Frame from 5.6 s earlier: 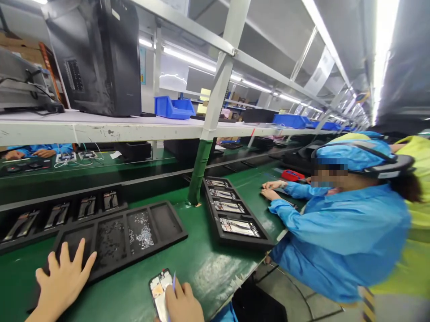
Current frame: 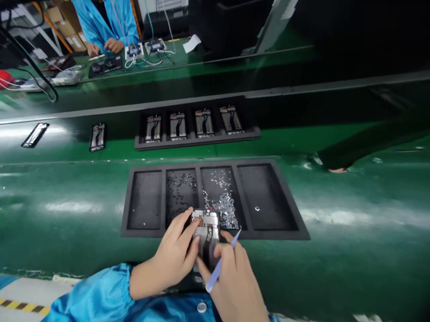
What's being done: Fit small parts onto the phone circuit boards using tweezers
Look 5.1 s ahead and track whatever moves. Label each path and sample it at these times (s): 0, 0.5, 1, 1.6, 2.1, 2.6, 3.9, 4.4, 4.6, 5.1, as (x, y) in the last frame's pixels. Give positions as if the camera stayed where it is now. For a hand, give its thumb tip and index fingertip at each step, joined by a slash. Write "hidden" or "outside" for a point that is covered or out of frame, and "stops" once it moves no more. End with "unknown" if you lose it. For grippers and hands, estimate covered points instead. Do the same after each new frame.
purple tweezers: (224, 260) (246, 185) (242, 189) (244, 190) (243, 190) (249, 175) (200, 164) (214, 150) (236, 161) (235, 176)
open phone with circuit board: (205, 243) (210, 248) (209, 240) (209, 240) (209, 240) (205, 227) (203, 209) (205, 210) (205, 213) (206, 215)
left hand: (194, 240)/(200, 221) (212, 266)/(213, 232) (206, 251)/(214, 232) (205, 250)/(213, 232) (206, 251)/(214, 231) (206, 260)/(206, 214) (201, 206)/(192, 190) (197, 206)/(196, 188) (198, 207)/(197, 187) (200, 209)/(198, 190)
right hand: (207, 251)/(218, 258) (227, 186)/(231, 199) (223, 190)/(231, 207) (225, 192)/(228, 202) (224, 192)/(230, 203) (226, 182)/(232, 189) (189, 168)/(203, 177) (200, 155)/(204, 164) (216, 161)/(215, 160) (217, 176)/(222, 185)

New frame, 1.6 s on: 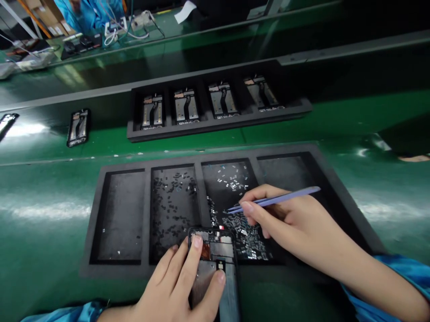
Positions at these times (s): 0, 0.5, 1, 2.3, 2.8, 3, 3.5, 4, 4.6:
purple tweezers: (274, 199) (272, 200) (300, 176) (197, 158) (221, 134) (266, 149) (258, 176) (260, 172) (222, 146)
open phone with circuit board: (215, 276) (215, 277) (209, 258) (204, 234) (209, 235) (208, 239) (209, 244) (208, 244) (209, 237)
left hand: (209, 291)/(222, 270) (210, 296)/(224, 269) (212, 314)/(209, 240) (200, 230)/(187, 199) (195, 227)/(192, 196) (196, 229)/(194, 195) (199, 233)/(195, 199) (201, 232)/(195, 198) (213, 280)/(221, 248)
right hand: (241, 202)/(244, 217) (239, 203)/(247, 220) (253, 192)/(258, 202) (180, 164)/(202, 178) (197, 143)/(204, 157) (226, 152)/(222, 150) (228, 177)/(234, 190) (232, 169)/(238, 187) (199, 155)/(204, 167)

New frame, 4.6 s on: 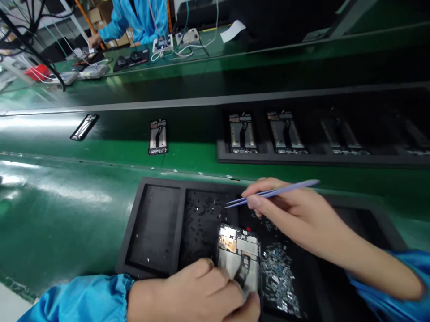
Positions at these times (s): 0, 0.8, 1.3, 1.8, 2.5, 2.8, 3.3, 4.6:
purple tweezers: (272, 192) (275, 191) (283, 204) (291, 217) (278, 226) (275, 228) (276, 221) (301, 206)
open phone with circuit board: (238, 273) (241, 272) (243, 282) (246, 293) (265, 311) (265, 311) (269, 307) (273, 294)
right hand: (246, 196)/(246, 205) (251, 191)/(250, 187) unknown

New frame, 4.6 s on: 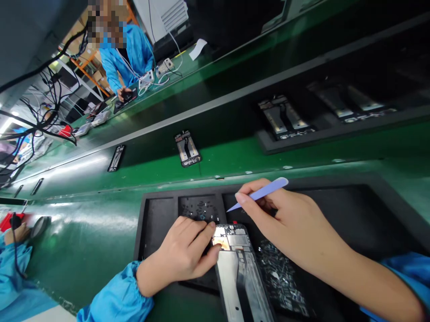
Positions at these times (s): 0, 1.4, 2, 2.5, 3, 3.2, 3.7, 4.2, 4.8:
purple tweezers: (258, 194) hidden (244, 122) (312, 235) (291, 237) (295, 238) (290, 244) (310, 241) (230, 212)
open phone with circuit board: (240, 277) hidden (231, 131) (227, 140) stops
open phone with circuit board: (187, 148) (187, 158) (241, 301) (241, 283) (241, 281) (240, 281) (239, 284) (227, 289) (227, 285)
left hand: (217, 246)/(217, 228) (198, 170)/(174, 153) outside/(247, 276) outside/(267, 289) outside/(267, 287) outside/(266, 286) outside/(266, 286) outside/(234, 263) (234, 280)/(222, 238)

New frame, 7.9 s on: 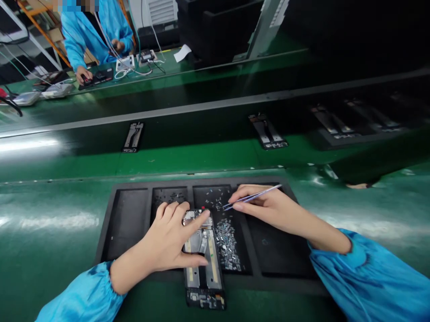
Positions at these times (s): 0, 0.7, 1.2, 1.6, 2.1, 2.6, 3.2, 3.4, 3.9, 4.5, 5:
purple tweezers: (253, 197) (249, 197) (252, 196) (249, 196) (247, 198) (215, 202) (214, 185) (224, 197) (193, 188) (191, 191) (221, 199)
open phone with circuit board: (202, 258) (203, 254) (204, 257) (205, 256) (204, 256) (204, 259) (204, 257) (201, 254) (204, 245) (202, 243) (200, 248)
left hand: (209, 269)/(207, 213) (216, 301)/(217, 244) (221, 321)/(222, 254) (215, 321)/(223, 255) (219, 318)/(223, 255) (219, 319)/(221, 254) (219, 314)/(217, 251) (217, 309)/(215, 249) (211, 266)/(215, 246) (206, 259)/(214, 244) (210, 275)/(204, 249)
right hand: (231, 203)/(229, 204) (228, 204)/(231, 211) (230, 199)/(240, 209) (228, 199)/(242, 213) (226, 203)/(236, 215) (194, 207)/(194, 212) (194, 194)/(198, 202) (211, 201)/(219, 204) (179, 194)/(179, 196) (180, 198)/(179, 200) (199, 197)/(212, 201)

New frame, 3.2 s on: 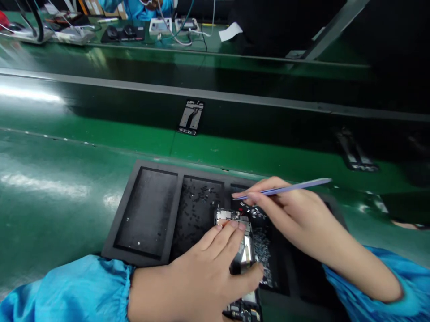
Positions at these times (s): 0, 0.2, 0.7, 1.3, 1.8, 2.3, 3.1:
purple tweezers: (284, 189) (285, 205) (245, 186) (239, 189) (282, 206) (267, 208) (286, 183)
open phone with circuit board: (236, 264) (237, 261) (237, 250) (237, 248) (238, 255) (238, 261) (234, 262)
left hand: outside/(260, 263) outside/(260, 261) (243, 275)/(258, 257) (241, 267)/(257, 254) (246, 287)/(249, 258) (215, 210)/(218, 219) (215, 211)/(218, 216)
right hand: (251, 193)/(245, 202) (269, 206)/(268, 210) (221, 188)/(219, 190) (219, 192)/(217, 195) (245, 197)/(264, 206) (242, 199)/(254, 211) (262, 180)/(280, 189)

